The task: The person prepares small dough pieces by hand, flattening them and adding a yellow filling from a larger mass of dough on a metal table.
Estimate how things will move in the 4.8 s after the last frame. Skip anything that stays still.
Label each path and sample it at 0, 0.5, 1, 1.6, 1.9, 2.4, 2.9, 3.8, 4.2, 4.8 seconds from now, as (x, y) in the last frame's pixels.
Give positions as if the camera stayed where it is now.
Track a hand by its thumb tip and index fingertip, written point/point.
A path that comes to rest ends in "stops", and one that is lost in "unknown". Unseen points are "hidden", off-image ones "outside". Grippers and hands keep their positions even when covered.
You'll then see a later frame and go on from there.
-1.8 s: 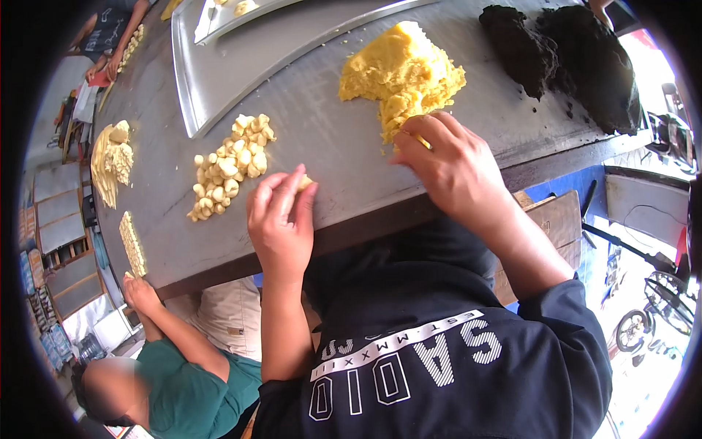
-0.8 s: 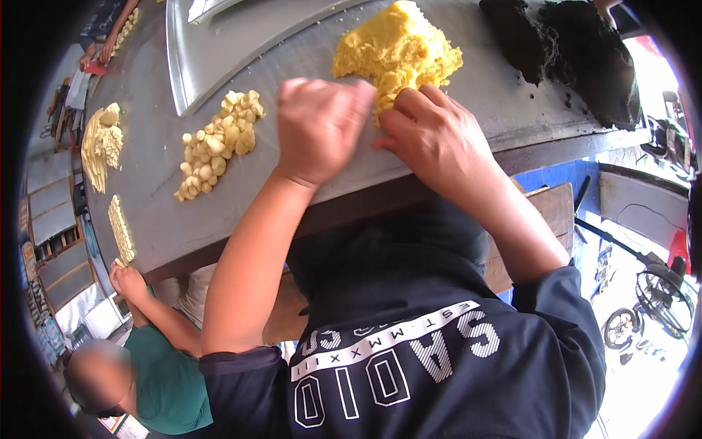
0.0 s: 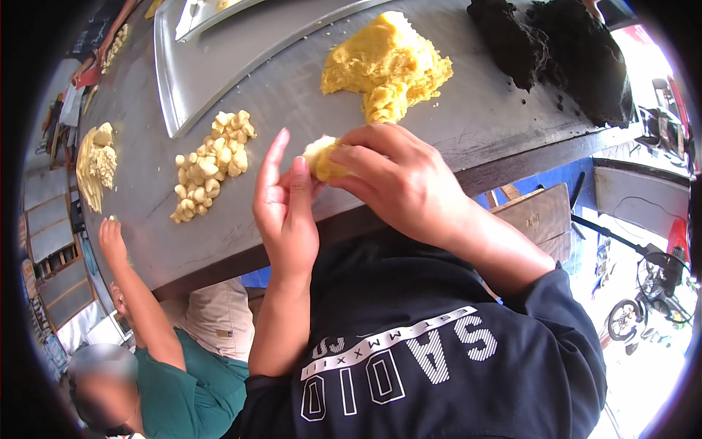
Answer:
small pale dough piece: (318, 154) (307, 187) (314, 213) (307, 194) (317, 205) (309, 201) (300, 196) (315, 191) stops
portion of yellow filling: (329, 164) (312, 185) (317, 212) (309, 196) (319, 203) hidden hidden hidden hidden hidden
portion of yellow filling: hidden hidden hidden hidden hidden hidden hidden (352, 130) (372, 143) (394, 134)
left hand: (296, 160)/(285, 130) (347, 188)/(316, 172) (366, 220)/(329, 188) (346, 202)/(314, 186) (363, 210)/(323, 196) (339, 195)/(316, 199) (296, 180)/(305, 205) (320, 197)/(308, 149) (321, 193)/(306, 153) (309, 183)/(298, 179)
right hand: (353, 180)/(342, 163) (340, 224)/(316, 206) (336, 188)/(309, 161) (359, 159)/(347, 149) (340, 203)/(336, 180) (385, 139)/(378, 129) (386, 109)/(382, 95) (374, 145)/(370, 144) (379, 164)/(362, 139) (397, 159)/(390, 143)

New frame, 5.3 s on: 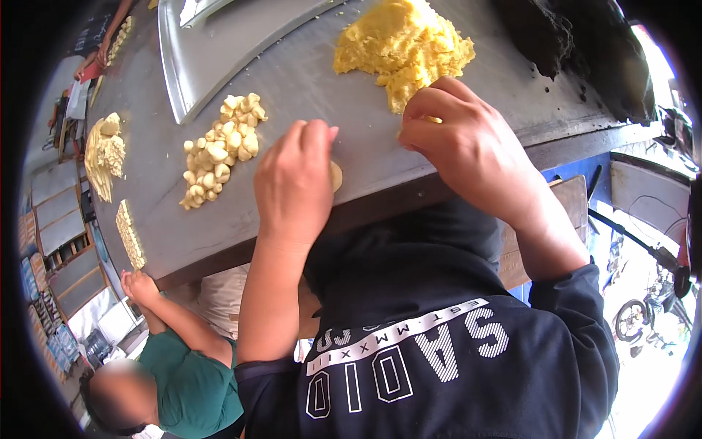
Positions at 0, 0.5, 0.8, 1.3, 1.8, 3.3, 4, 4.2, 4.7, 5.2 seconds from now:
small pale dough piece: hidden hidden hidden hidden hidden hidden (317, 171) (322, 173) (319, 177) (344, 204)
clump of pale dough pieces: hidden hidden hidden (283, 127) (263, 118) (277, 126) stops
portion of yellow filling: (415, 123) (412, 126) (422, 126) hidden hidden (432, 119) (409, 138) (410, 139) (334, 175) (347, 203)
left hand: (329, 135)/(319, 140) (218, 98)/(203, 96) (244, 113)/(229, 106) (280, 129)/(273, 121) (260, 115)/(253, 104) (400, 127)/(377, 128) (304, 172)/(297, 168) (309, 169)/(301, 157) (345, 166)/(331, 147) (395, 237)/(353, 191)
right hand: (427, 144)/(418, 136) (418, 148)/(413, 127) (423, 156)/(422, 132) (411, 145)/(406, 136) (385, 145)/(386, 141) (437, 134)/(439, 123) (428, 156)/(420, 139) (423, 163)/(411, 145) (362, 188)/(346, 171) (357, 186)/(323, 144)

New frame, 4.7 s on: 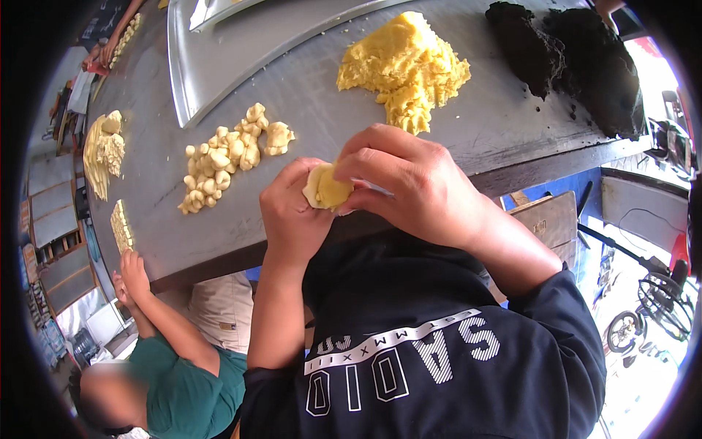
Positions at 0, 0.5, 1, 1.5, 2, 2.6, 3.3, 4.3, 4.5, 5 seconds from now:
small pale dough piece: (318, 188) (341, 215) (317, 183) (321, 189) (346, 217) (334, 196) (320, 172) (330, 193) (328, 191) (334, 193)
portion of yellow filling: (333, 187) (344, 214) (319, 183) (325, 187) (347, 216) hidden hidden hidden hidden hidden
portion of yellow filling: hidden hidden hidden hidden hidden hidden (432, 115) (407, 129) (420, 110) (393, 124)
left hand: (343, 179)/(330, 159) (389, 249)/(349, 203) (299, 168)/(329, 177) (371, 213)/(340, 181) (388, 236)/(355, 209) (354, 184)/(336, 193) (330, 183)/(335, 165) (340, 205)/(315, 155) (330, 203)/(319, 185) (337, 154)/(330, 152)
right hand: (359, 200)/(346, 183) (354, 198)/(324, 156) (429, 149)/(418, 138) (406, 148)/(403, 136) (351, 203)/(348, 170) (388, 133)/(392, 121) (437, 126)/(435, 115) (423, 145)/(408, 131) (421, 125)/(419, 118) (410, 143)/(396, 129)

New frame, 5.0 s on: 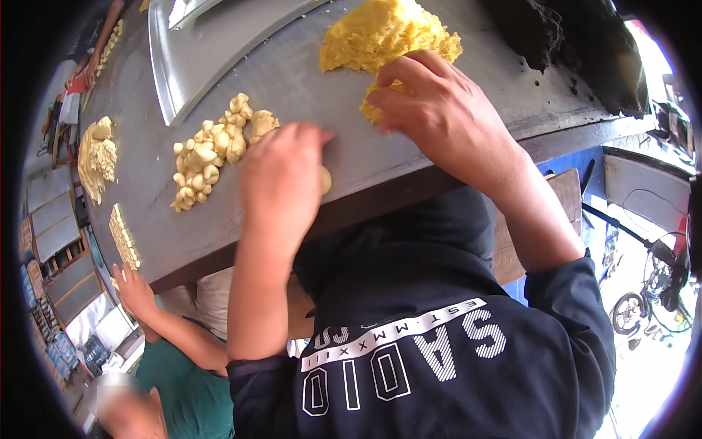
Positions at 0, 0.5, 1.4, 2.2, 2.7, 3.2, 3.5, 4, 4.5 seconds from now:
small pale dough piece: (324, 180) (311, 190) hidden hidden hidden hidden hidden hidden hidden
small pale dough piece: hidden hidden (241, 142) (223, 138) (237, 158) (258, 174) (230, 169) (273, 171) (293, 159)
stretched pale dough scrap: hidden hidden hidden hidden (273, 134) (291, 167) (305, 83) (279, 108) (279, 108)
portion of yellow filling: (378, 104) (388, 107) (392, 110) (391, 114) (396, 112) (400, 110) (400, 110) (390, 119) (387, 104)
left hand: (324, 140)/(317, 138) (306, 176)/(301, 165) (237, 146)/(231, 135) (198, 144)/(205, 123) (216, 166)/(220, 144) (251, 179)/(241, 151) (216, 190)/(214, 162) (273, 179)/(265, 159) (305, 167)/(285, 151)
right hand: (399, 123)/(382, 109) (409, 143)/(394, 124) (405, 129)/(399, 118) (396, 142)/(384, 122) (305, 142)/(309, 116) (296, 184)/(284, 159) (285, 109)/(258, 76) (401, 141)/(392, 125) (389, 125)/(386, 109)

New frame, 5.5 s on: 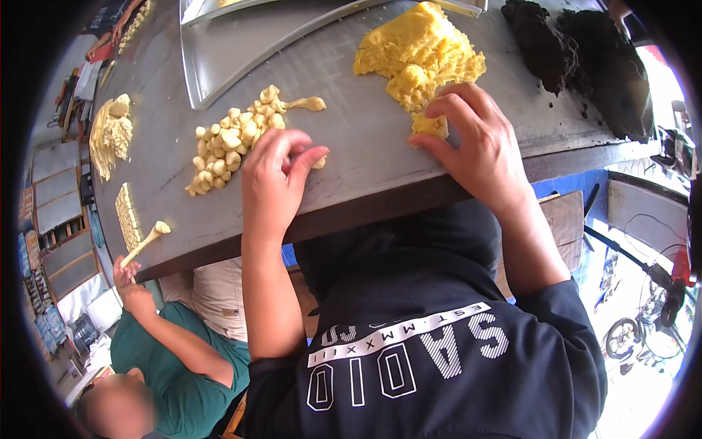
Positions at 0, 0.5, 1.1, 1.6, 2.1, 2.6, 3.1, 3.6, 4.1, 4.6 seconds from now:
small pale dough piece: (318, 160) (320, 160) hidden hidden (323, 159) (325, 160) (337, 134) (333, 186) (349, 213) (272, 183)
portion of yellow filling: (429, 126) (424, 125) hidden hidden (423, 131) (396, 146) (344, 135) (339, 186) (351, 213) (272, 183)
left hand: (320, 151)/(305, 144) (320, 166)/(309, 139) (362, 90)/(338, 97) (381, 85)/(362, 110) (300, 129)/(297, 132) (312, 153)/(305, 145) (302, 150)/(306, 114) (361, 175)/(339, 171) (394, 224)/(361, 191) (244, 171)/(280, 167)
right hand: (420, 137)/(430, 122) (417, 140)/(425, 124) (405, 129)/(414, 117) (420, 126)/(422, 122) (423, 144)/(419, 120) (409, 159)/(395, 136) (359, 159)/(348, 136) (363, 216)/(352, 197) (351, 199)/(328, 159) (398, 146)/(384, 133)

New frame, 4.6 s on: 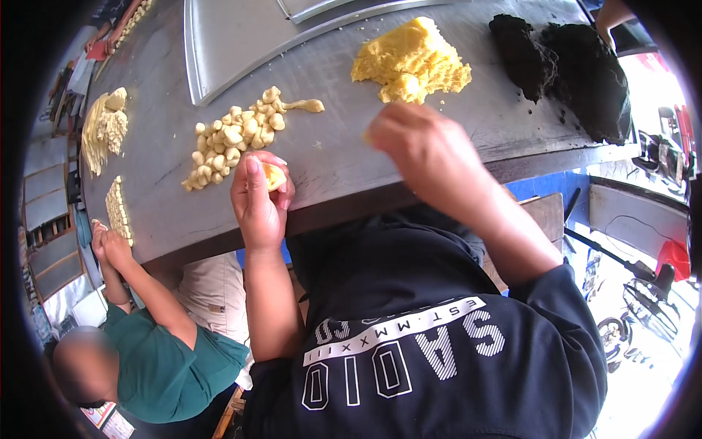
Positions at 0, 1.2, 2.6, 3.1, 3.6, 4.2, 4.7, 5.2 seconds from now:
small pale dough piece: (272, 177) (323, 187) (316, 165) (348, 161) (331, 173) stops
portion of yellow filling: (273, 176) (326, 187) hidden hidden hidden hidden hidden hidden
portion of yellow filling: hidden hidden hidden (413, 117) (400, 146) (422, 96) (398, 98) (411, 129)
left hand: (246, 165)/(278, 163) (373, 198)/(329, 178) (327, 160)/(325, 173) (342, 157)/(350, 119) (337, 170)/(334, 138) (334, 170)/(325, 160) (334, 165)/(321, 168) (330, 143)/(319, 144)
right hand: (388, 146)/(376, 135) (349, 172)/(349, 162) (393, 132)/(390, 123) (424, 130)/(415, 125) (407, 168)/(396, 151) (430, 122)/(412, 108) (407, 133)/(402, 125) (418, 144)/(408, 129)

